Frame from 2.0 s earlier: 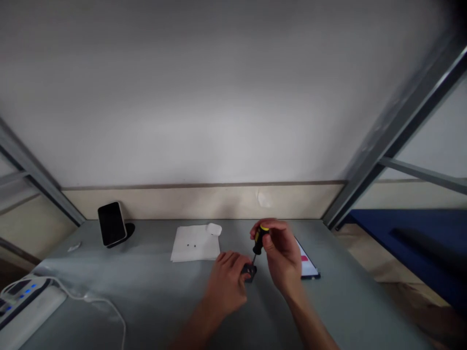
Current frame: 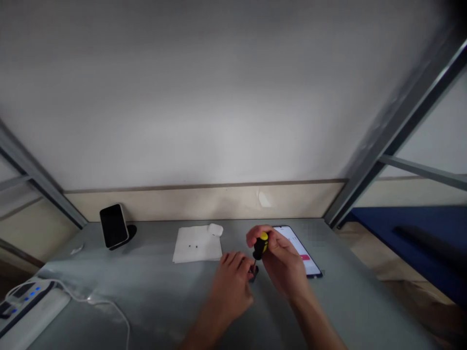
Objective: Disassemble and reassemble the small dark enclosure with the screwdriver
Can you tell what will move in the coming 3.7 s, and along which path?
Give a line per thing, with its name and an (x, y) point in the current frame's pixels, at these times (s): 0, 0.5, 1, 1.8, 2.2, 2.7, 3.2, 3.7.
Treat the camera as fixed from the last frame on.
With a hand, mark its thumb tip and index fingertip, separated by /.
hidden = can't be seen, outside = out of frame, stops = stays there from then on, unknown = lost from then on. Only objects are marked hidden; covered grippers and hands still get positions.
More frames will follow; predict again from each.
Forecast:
black and yellow screwdriver: (260, 249) (270, 243) (274, 241) (270, 241) (263, 237) (261, 239) (256, 240) (256, 240)
dark enclosure cover: (251, 272) (251, 273) (242, 275) (242, 275) (247, 276) (256, 280) stops
left hand: (242, 278)/(252, 273) (250, 275)/(255, 274) (224, 255)/(228, 255) (194, 250)/(202, 245) (234, 277)/(238, 264) (243, 276)/(246, 269) stops
right hand: (271, 232)/(257, 239) (286, 223)/(279, 222) (286, 221)/(290, 215) (281, 220)/(284, 215) (275, 217)/(268, 215) (271, 223)/(260, 215) (265, 229)/(252, 223) (264, 230)/(250, 223)

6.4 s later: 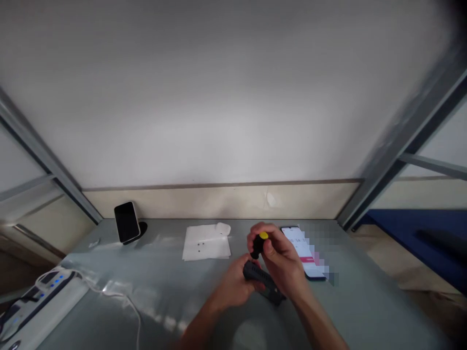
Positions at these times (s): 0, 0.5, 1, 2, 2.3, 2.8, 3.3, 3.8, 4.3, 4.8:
black and yellow screwdriver: (258, 246) (256, 244) (258, 240) (266, 234) (274, 231) (278, 233) (281, 237) (275, 235) stops
dark enclosure cover: (263, 282) (264, 284) (265, 287) (257, 271) (252, 259) (251, 262) stops
right hand: (265, 240)/(256, 235) (262, 232)/(253, 230) (266, 228)/(254, 227) (276, 225)/(263, 225) (284, 222)/(272, 221) (280, 223)/(282, 217) (282, 224)/(284, 220) (272, 228)/(275, 223) (275, 226)/(279, 221) (282, 223)/(279, 219)

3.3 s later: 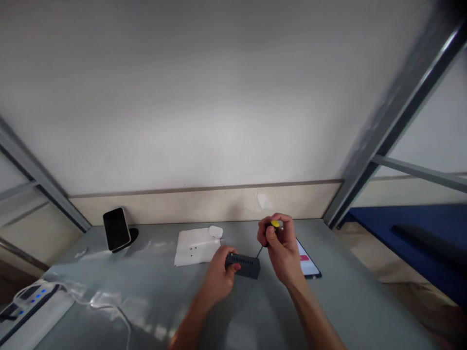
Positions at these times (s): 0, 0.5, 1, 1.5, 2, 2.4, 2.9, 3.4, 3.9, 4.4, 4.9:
black and yellow screwdriver: (268, 236) (262, 235) (264, 236) (264, 238) (265, 234) (266, 234) (265, 231) (272, 232) (260, 249) (258, 248) (245, 245)
left hand: (236, 264)/(237, 256) (236, 263)/(237, 256) (235, 264)/(237, 257) (235, 265)/(237, 256) (234, 266)/(237, 256) (234, 266)/(237, 257) (234, 266)/(237, 256) (239, 264)/(238, 258) (239, 263)/(238, 259) (239, 263)/(238, 259) (227, 252)/(229, 251)
right hand: (268, 224)/(270, 220) (259, 228)/(262, 224) (262, 226)/(266, 221) (268, 223)/(266, 219) (267, 224)/(267, 220) (281, 218)/(269, 218) (278, 220)/(265, 213) (283, 216)/(274, 214) (253, 254)/(246, 249) (250, 250)/(244, 247) (230, 244)/(229, 239)

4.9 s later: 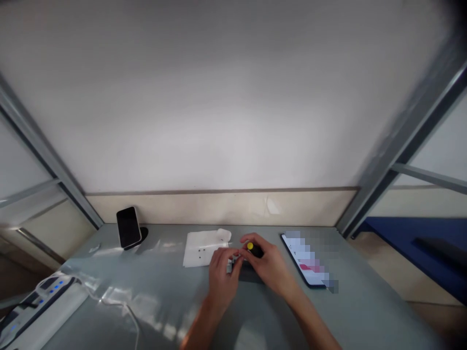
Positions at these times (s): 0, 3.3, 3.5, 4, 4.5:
black and yellow screwdriver: (256, 250) (278, 235) (267, 252) (258, 262) (259, 268)
dark enclosure cover: (248, 273) (251, 274) (251, 274) (245, 285) (242, 287)
left hand: (237, 256)/(239, 256) (270, 330)/(274, 316) (232, 267)/(228, 251) (225, 268)/(230, 264) (228, 287)/(221, 268)
right hand: (241, 248)/(240, 244) (269, 231)/(270, 221) (254, 250)/(251, 245) (245, 264)/(250, 271) (247, 271)/(246, 264)

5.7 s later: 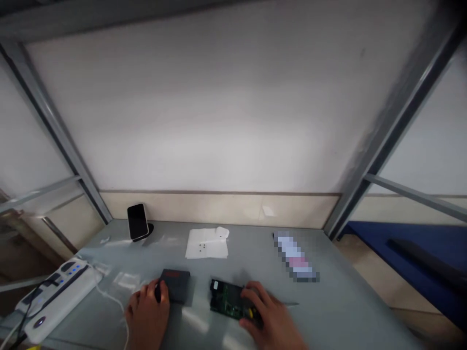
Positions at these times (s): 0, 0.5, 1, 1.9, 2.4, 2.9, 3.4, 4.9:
black and yellow screwdriver: (260, 312) (277, 291) (260, 258) (244, 256) stops
green circuit board on base: (229, 299) (233, 299) (239, 288) (240, 286) (237, 281) stops
right hand: (244, 321)/(239, 301) (266, 285)/(265, 275) (254, 253)/(254, 250) (235, 256)/(236, 260) (243, 258)/(239, 256) (246, 253)/(239, 252) (247, 255)/(241, 257) (242, 257)/(237, 253)

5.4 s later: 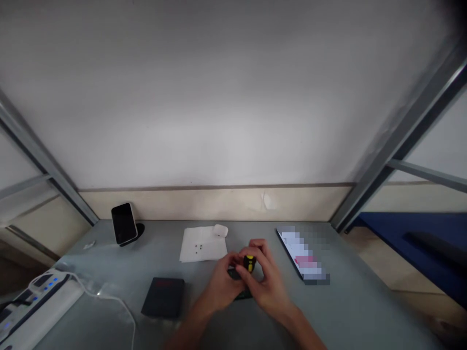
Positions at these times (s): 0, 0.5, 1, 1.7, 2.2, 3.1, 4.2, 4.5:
black and yellow screwdriver: (249, 264) (249, 261) (262, 259) (256, 258) (262, 260) (252, 255) (244, 262) (245, 263)
left hand: (254, 279)/(249, 266) (251, 276)/(249, 263) (241, 289)/(249, 288) (243, 295)/(249, 294) (244, 290)/(249, 291) (222, 253)/(231, 254) (230, 262)/(241, 266) (230, 261)/(241, 265)
right hand: (243, 263)/(239, 257) (245, 261)/(241, 255) (261, 249)/(259, 241) (251, 255)/(247, 248) (261, 248)/(261, 242) (250, 252)/(250, 244) (242, 262)/(239, 251) (241, 262)/(239, 253)

